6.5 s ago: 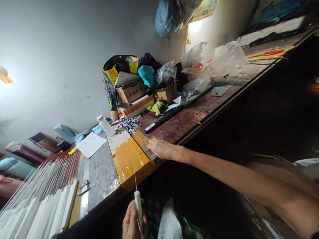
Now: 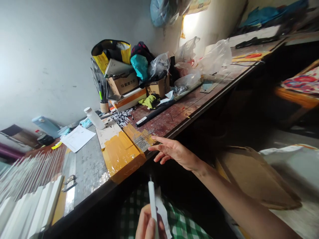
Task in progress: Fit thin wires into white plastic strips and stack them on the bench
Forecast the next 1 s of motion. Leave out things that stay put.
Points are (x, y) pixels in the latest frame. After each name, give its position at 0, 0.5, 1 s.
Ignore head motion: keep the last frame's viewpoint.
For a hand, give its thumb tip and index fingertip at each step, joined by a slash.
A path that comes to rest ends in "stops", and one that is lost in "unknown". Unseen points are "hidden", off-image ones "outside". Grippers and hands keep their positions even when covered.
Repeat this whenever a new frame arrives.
right hand: (158, 145)/(151, 138) (170, 205)/(174, 207) (172, 201)/(176, 207)

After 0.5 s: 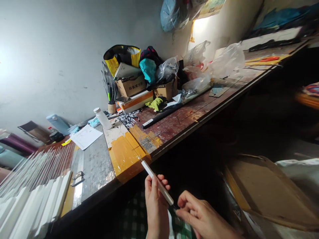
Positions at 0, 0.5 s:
left hand: (156, 174)/(156, 176) (151, 169)/(152, 169)

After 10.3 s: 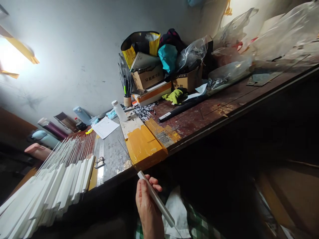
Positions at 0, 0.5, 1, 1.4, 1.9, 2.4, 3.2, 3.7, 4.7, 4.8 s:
white plastic strip with thin wire: (156, 199) (152, 196) (148, 200) (162, 206) (161, 200) (149, 199) (144, 202) (138, 188) (97, 218) (96, 219)
left hand: (143, 178)/(148, 176) (140, 176)/(146, 173) (141, 176)/(152, 176) (165, 192)/(171, 197) (171, 196)/(166, 194) (147, 184)/(151, 182) (142, 185)/(149, 188) (143, 183)/(138, 184) (98, 195)/(100, 206) (97, 195)/(99, 205)

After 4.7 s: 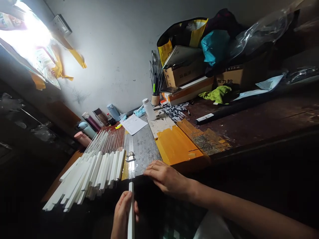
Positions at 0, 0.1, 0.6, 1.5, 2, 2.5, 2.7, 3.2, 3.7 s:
white plastic strip with thin wire: (131, 211) (130, 211) (131, 211) (159, 233) (158, 236) (132, 225) (130, 221) (133, 219) (133, 208)
left hand: (131, 189)/(132, 199) (130, 188)/(132, 199) (131, 186)/(133, 195) (161, 227)/(165, 230) (160, 227)/(164, 232) (132, 198)/(137, 209) (130, 194)/(135, 208) (132, 192)/(133, 202) (131, 187)/(134, 191)
right hand: (152, 177)/(143, 176) (145, 175)/(137, 173) (135, 177)/(129, 176) (164, 187)/(160, 189) (162, 177)/(163, 174) (144, 175)/(140, 174) (140, 174)/(135, 175) (135, 177)/(129, 178) (135, 176)/(128, 176)

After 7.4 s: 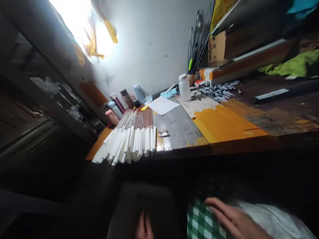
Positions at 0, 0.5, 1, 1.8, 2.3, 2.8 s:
white plastic strip with thin wire: hidden hidden (139, 157) (176, 167) (165, 174) (167, 175)

